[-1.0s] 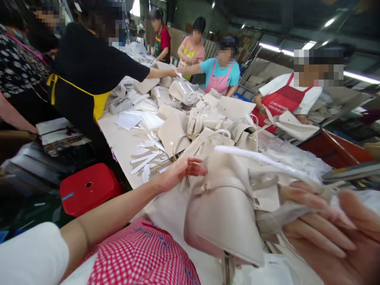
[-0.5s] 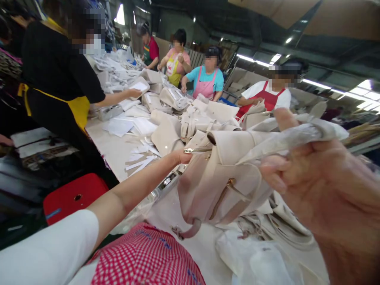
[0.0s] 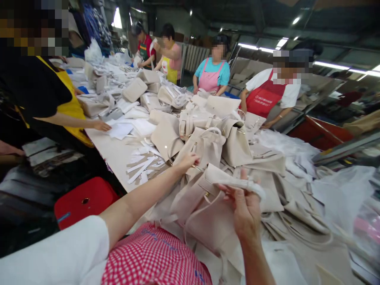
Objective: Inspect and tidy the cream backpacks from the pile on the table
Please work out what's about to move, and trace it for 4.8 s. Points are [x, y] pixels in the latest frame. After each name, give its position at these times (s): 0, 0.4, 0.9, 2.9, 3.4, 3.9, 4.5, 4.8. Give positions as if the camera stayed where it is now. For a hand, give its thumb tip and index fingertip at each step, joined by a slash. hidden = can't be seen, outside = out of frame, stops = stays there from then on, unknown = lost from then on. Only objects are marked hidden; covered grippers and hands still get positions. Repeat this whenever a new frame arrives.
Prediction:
cream backpack with wrapped handle: [211, 210] [219, 210] [225, 204] [226, 204] [224, 203] [223, 204] [222, 204] [217, 201]
small white wrapping tissue: hidden hidden hidden hidden hidden hidden [191, 222] [200, 220]
left hand: [202, 155]/[201, 159] [207, 203]/[200, 211] [216, 202]/[208, 204] [217, 197]/[209, 197] [216, 196]/[209, 196] [215, 196]/[209, 197] [206, 196]/[204, 196] [205, 195]/[203, 195]
right hand: [237, 187]/[254, 174] [232, 197]/[242, 188] [243, 209]/[236, 192] [262, 255]/[254, 252] [288, 265]/[282, 269] [300, 274]/outside [192, 212]/[190, 219] [200, 210]/[199, 215]

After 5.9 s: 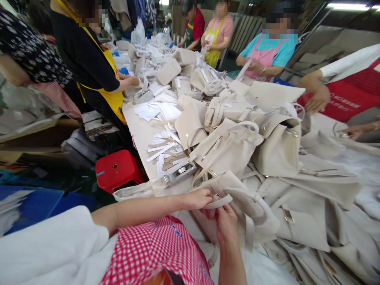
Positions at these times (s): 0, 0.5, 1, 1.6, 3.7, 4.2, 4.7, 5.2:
cream backpack with wrapped handle: [235, 212] [232, 210] [234, 212] [235, 209] [226, 198] [228, 205] [232, 210] [231, 210]
small white wrapping tissue: [218, 211] [211, 205] [210, 206] [204, 211] [207, 199] stops
left hand: [217, 200]/[216, 208] [209, 174]/[206, 176] [209, 197]/[210, 199] [214, 198]/[215, 198] [211, 196]/[205, 196] [210, 200]/[207, 201] stops
right hand: [213, 199]/[214, 198] [216, 201]/[216, 200] [215, 202]/[214, 202] [208, 207]/[206, 209] unknown

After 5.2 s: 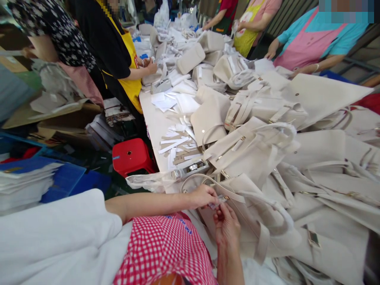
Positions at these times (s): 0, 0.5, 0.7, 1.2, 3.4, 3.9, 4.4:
small white wrapping tissue: [216, 203] [216, 204] [215, 205] [213, 205] [228, 194] [218, 200] [218, 202]
left hand: [219, 204]/[218, 204] [216, 201]/[218, 204] [217, 203]/[217, 202] [219, 204]/[216, 205] [234, 202]/[223, 199] [220, 201]/[218, 206] [219, 203]/[219, 205]

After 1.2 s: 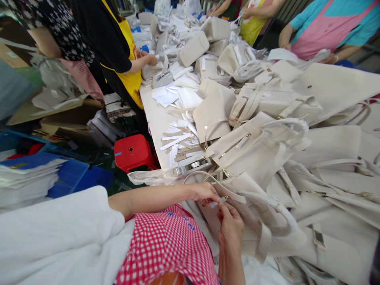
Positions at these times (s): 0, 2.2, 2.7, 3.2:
small white wrapping tissue: [215, 203] [231, 193] [221, 198] [220, 200]
left hand: [221, 203]/[219, 203] [237, 201]/[226, 198] [222, 200]/[221, 205] [221, 201]/[221, 203]

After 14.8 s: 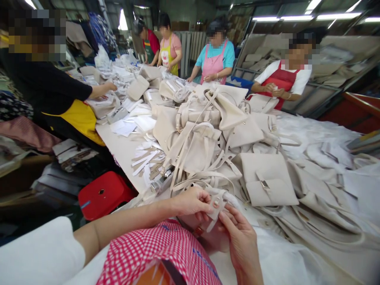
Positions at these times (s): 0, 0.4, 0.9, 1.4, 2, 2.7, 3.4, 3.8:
left hand: [218, 214]/[211, 210] [223, 225]/[219, 219] [215, 216]/[214, 213] [216, 217]/[217, 213] [216, 227]/[218, 219] [214, 210]/[210, 204] [221, 221]/[216, 220] [219, 211]/[217, 212]
right hand: [221, 212]/[223, 206] [221, 210]/[223, 203] [223, 214]/[224, 203] [219, 215]/[224, 209] [218, 214]/[225, 207] [214, 216]/[223, 214] [213, 217]/[218, 216] [207, 231]/[212, 227]

